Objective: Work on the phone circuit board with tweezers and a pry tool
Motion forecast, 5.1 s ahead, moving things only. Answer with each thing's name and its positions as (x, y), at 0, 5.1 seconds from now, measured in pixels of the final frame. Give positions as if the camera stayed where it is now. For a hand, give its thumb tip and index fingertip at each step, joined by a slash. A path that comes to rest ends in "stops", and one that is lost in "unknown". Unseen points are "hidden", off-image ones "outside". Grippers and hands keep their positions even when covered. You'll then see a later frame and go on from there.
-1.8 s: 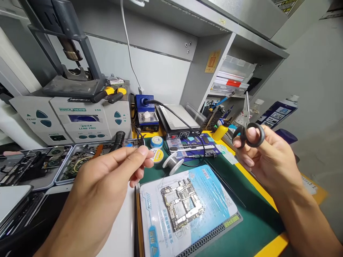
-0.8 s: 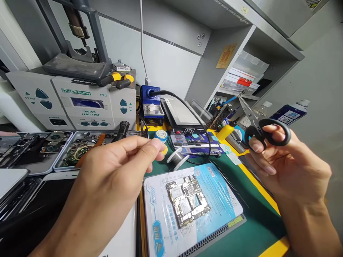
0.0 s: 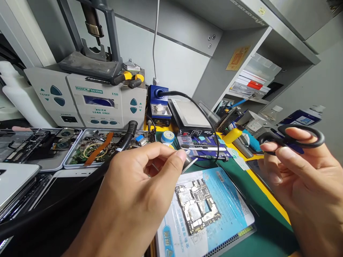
black-handled scissors: (280, 136) (257, 151)
left hand: (188, 151)/(177, 171) (190, 154)/(177, 159)
right hand: (272, 148)/(289, 132) (273, 140)/(261, 133)

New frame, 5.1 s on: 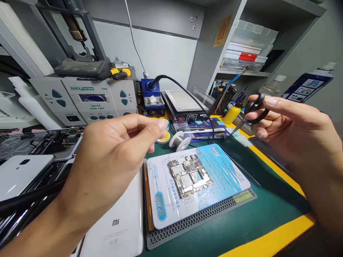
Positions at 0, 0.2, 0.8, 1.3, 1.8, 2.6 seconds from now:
black-handled scissors: (247, 119) (249, 115) (249, 112) (252, 111) (252, 111) (255, 109)
left hand: (167, 123)/(159, 132) (164, 119)/(163, 134) (161, 118)/(156, 137) (174, 125)/(172, 132) (173, 126)/(173, 140) (184, 130)/(181, 147)
right hand: (261, 103)/(249, 99) (265, 101)/(259, 97) (265, 104)/(259, 97) (272, 100)/(257, 98) (272, 99)/(257, 98) (274, 98)/(263, 99)

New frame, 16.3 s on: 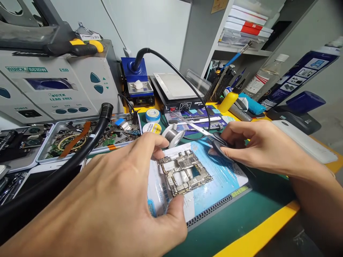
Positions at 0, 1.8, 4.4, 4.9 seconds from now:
black-handled scissors: (212, 138) (216, 161) hidden hidden
left hand: (163, 186)/(166, 150) (162, 140)/(156, 155) (147, 148)/(142, 154) (150, 145)/(150, 156)
right hand: (217, 147)/(230, 149) (236, 170)/(251, 171) unknown

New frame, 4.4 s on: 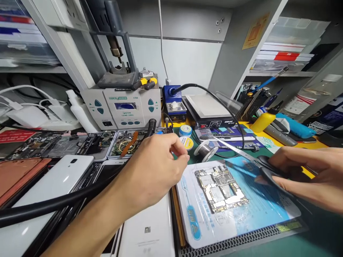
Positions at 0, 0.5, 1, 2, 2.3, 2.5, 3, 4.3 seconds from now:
black-handled scissors: hidden hidden hidden (294, 167) (299, 167) (303, 172) outside (291, 168)
left hand: (189, 158)/(184, 163) (194, 156)/(192, 166) (204, 147)/(195, 159) (203, 151)/(194, 149) (195, 141)/(187, 138) (193, 138)/(186, 135) (213, 149)/(203, 150) (224, 171)/(205, 179)

